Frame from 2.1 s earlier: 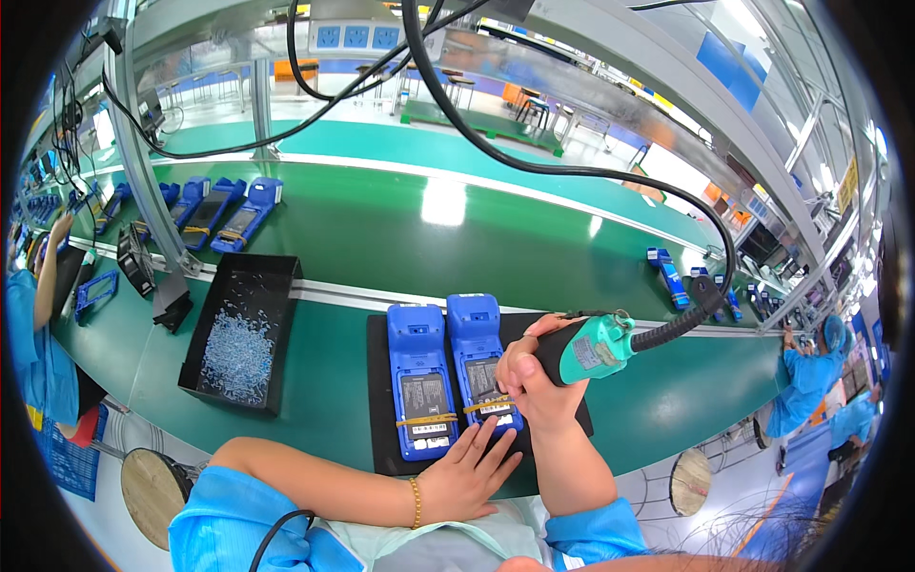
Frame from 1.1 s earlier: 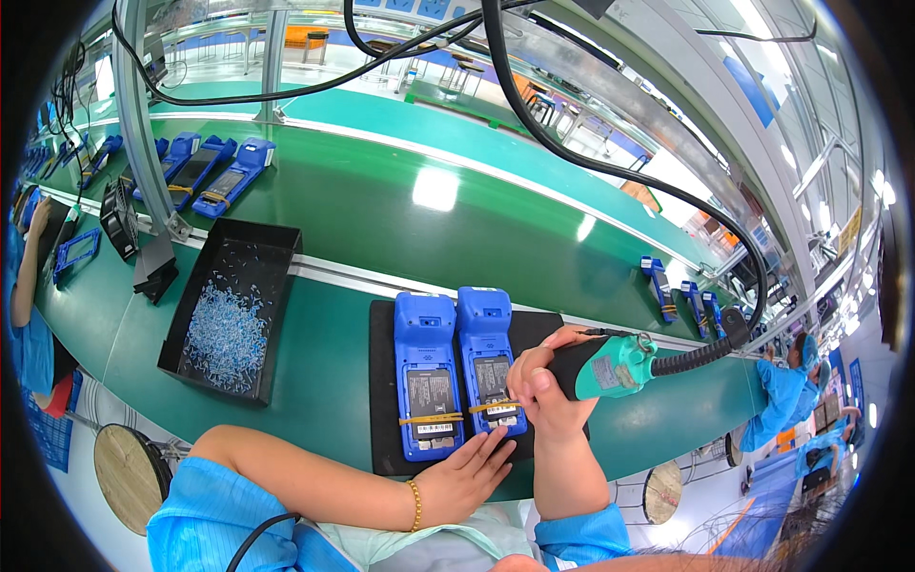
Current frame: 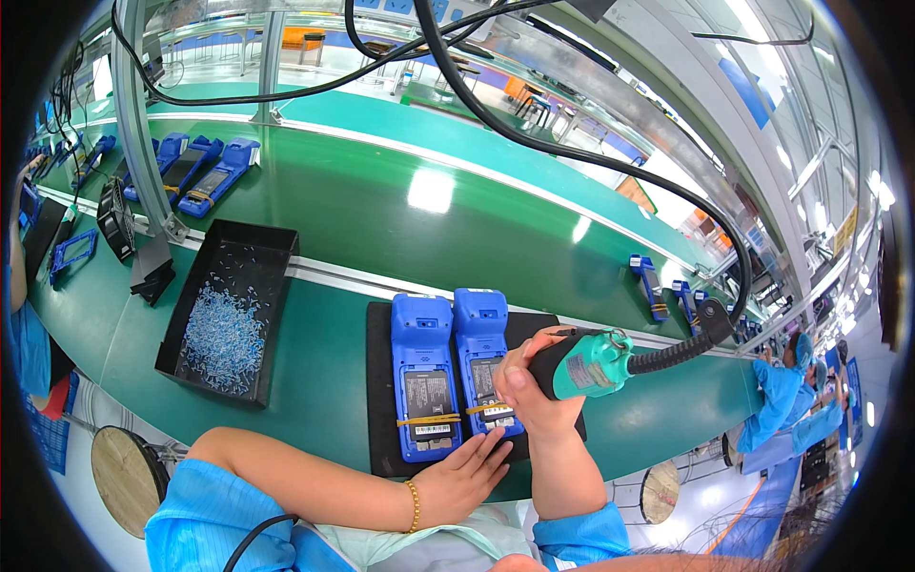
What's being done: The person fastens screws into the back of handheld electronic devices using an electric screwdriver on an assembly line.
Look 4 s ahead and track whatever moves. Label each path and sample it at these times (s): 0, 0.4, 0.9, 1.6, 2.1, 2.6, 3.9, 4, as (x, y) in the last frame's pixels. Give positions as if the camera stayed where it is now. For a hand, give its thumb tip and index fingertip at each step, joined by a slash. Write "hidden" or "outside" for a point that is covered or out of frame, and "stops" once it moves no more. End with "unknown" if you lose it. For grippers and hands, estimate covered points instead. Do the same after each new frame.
teal and black electric screwdriver: (578, 366) (585, 370) (597, 372) (649, 357) (638, 344) (614, 334) (594, 341) (595, 341)
left hand: (483, 492)/(501, 464) (483, 491)/(502, 464) (483, 493)/(502, 464) (466, 400)/(462, 388) (459, 395)/(451, 384) (457, 394)/(447, 384) (453, 401)/(451, 389) (453, 401)/(451, 389)
right hand: (499, 375)/(527, 347) (505, 375)/(537, 346) (518, 378)/(550, 345) (620, 334)/(636, 325) (608, 321)/(624, 317) (592, 314)/(611, 313) (576, 321)/(606, 318) (576, 320)/(606, 319)

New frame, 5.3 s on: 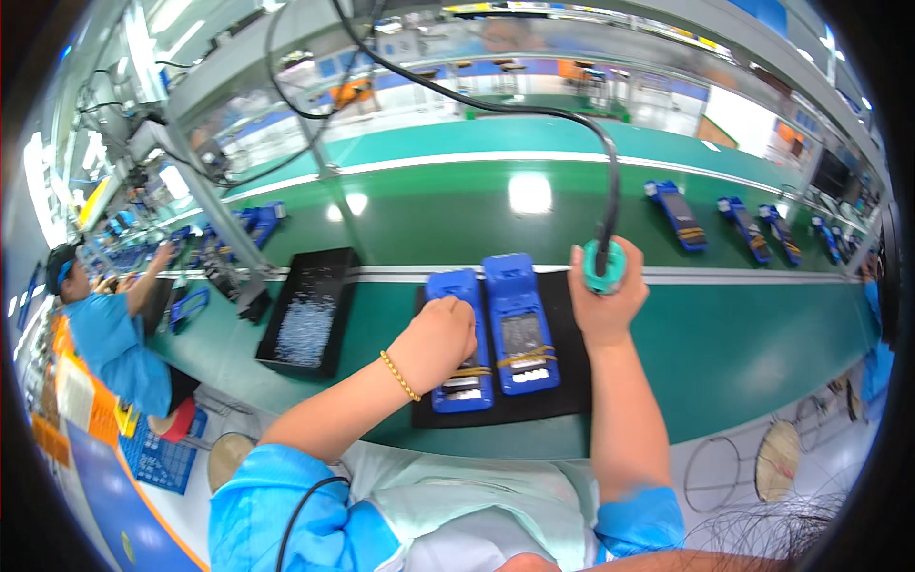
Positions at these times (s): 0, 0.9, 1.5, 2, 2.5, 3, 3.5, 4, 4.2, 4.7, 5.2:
teal and black electric screwdriver: (603, 267) (601, 273) (632, 254) (632, 267) (612, 268) (610, 269) (607, 270) (608, 266) (607, 270) (606, 278) (624, 281)
left hand: (463, 331)/(457, 329) (291, 303)/(297, 297) (506, 437)/(533, 406) (549, 402)/(554, 368) stops
right hand: (576, 252)/(607, 240) (572, 262)/(602, 246) (576, 266)/(590, 240) (573, 270)/(594, 250) (551, 279)/(570, 259) (552, 284)/(568, 261) (544, 288)/(564, 264) (549, 287)/(566, 268) (547, 290)/(564, 275) (539, 297)/(561, 285) (562, 287)/(578, 270)

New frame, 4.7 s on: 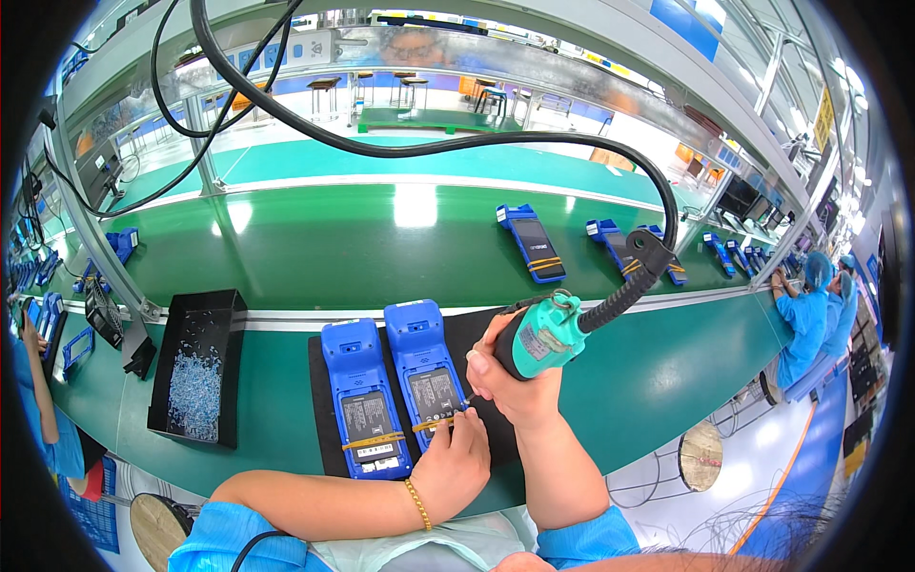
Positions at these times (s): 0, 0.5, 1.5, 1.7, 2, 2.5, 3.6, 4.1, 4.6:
teal and black electric screwdriver: (538, 337) (558, 339) (580, 310) (576, 308) (568, 306) hidden (570, 306) (572, 320) (517, 383)
left hand: (470, 454)/(474, 422) (468, 454)/(473, 422) (454, 404)/(442, 393) (451, 419)/(443, 398) (445, 418)/(443, 395) (449, 410)/(442, 401) (257, 354)/(251, 355) (192, 355)/(192, 349) (454, 533)/(482, 513)
right hand: (462, 361)/(487, 347) (487, 347)/(506, 329) (533, 298)/(552, 292) stops

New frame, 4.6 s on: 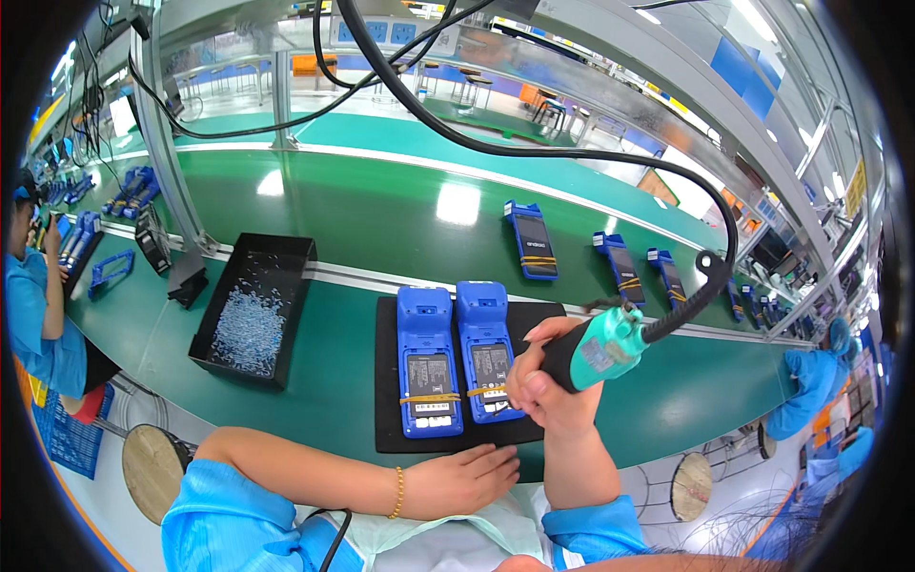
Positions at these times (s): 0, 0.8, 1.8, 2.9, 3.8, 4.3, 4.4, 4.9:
teal and black electric screwdriver: (592, 350) (571, 386) (578, 394) (622, 360) (620, 377) (625, 385) (626, 386) (647, 383)
left hand: (482, 500)/(512, 483) (481, 485)/(502, 457) (482, 485)/(505, 458) (494, 480)/(517, 453) (487, 489)/(509, 441) (488, 488)/(510, 442) unknown
right hand: (527, 378)/(537, 333) (506, 411)/(519, 369) (503, 413)/(521, 384) (560, 371)/(574, 338) (553, 388)/(571, 361) (554, 390)/(575, 369) (555, 392)/(575, 370) (577, 396)/(600, 363)

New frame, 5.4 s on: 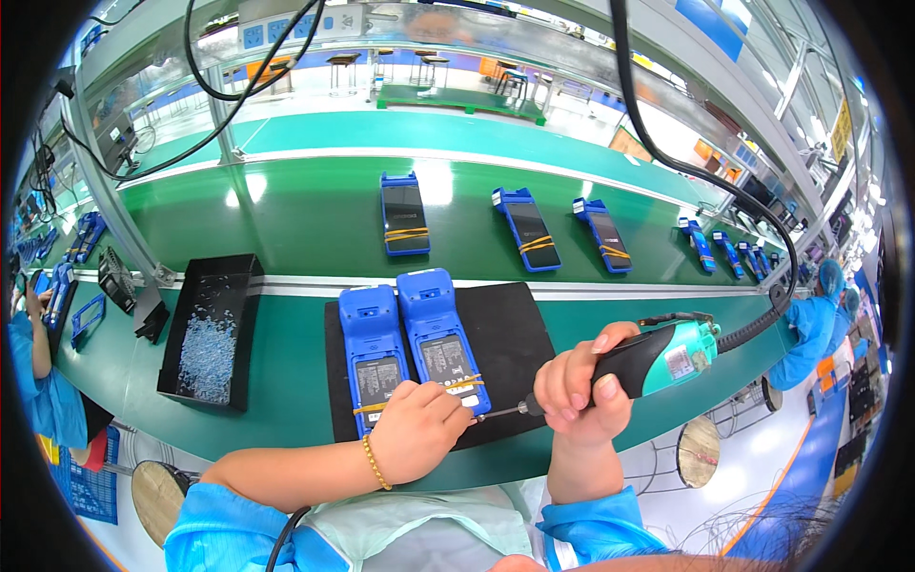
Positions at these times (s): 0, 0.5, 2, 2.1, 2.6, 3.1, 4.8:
teal and black electric screwdriver: (646, 362) (589, 369) (505, 400) (506, 400) (540, 395) (458, 402) (403, 422)
left hand: (462, 432)/(461, 416) (200, 348)/(202, 328) (409, 447)/(422, 409) (409, 447)/(422, 409) (416, 443)/(417, 427) (206, 332)/(210, 324) (383, 454)/(368, 435)
right hand: (605, 384)/(605, 339) (534, 394)/(537, 348) (420, 421)/(446, 383) (422, 422)/(447, 383) (457, 417)/(486, 364) (381, 429)/(395, 376) (335, 436)/(339, 407)

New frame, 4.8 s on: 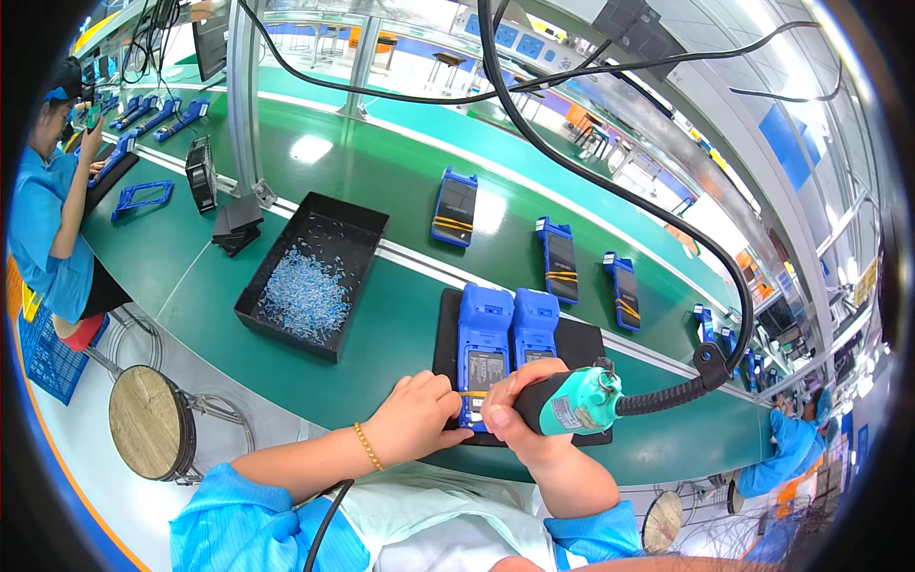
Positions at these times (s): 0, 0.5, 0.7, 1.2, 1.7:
teal and black electric screwdriver: (566, 402) (573, 399) (586, 400) (624, 401) (668, 423)
left hand: (461, 433)/(455, 414) (464, 432)/(447, 416) (464, 431)/(450, 413) (471, 430)/(463, 410) (370, 322)/(371, 313)
right hand: (486, 407)/(514, 383) (494, 404)/(523, 379) (503, 404)/(535, 379) (544, 405)/(576, 374) (622, 413)/(638, 387)

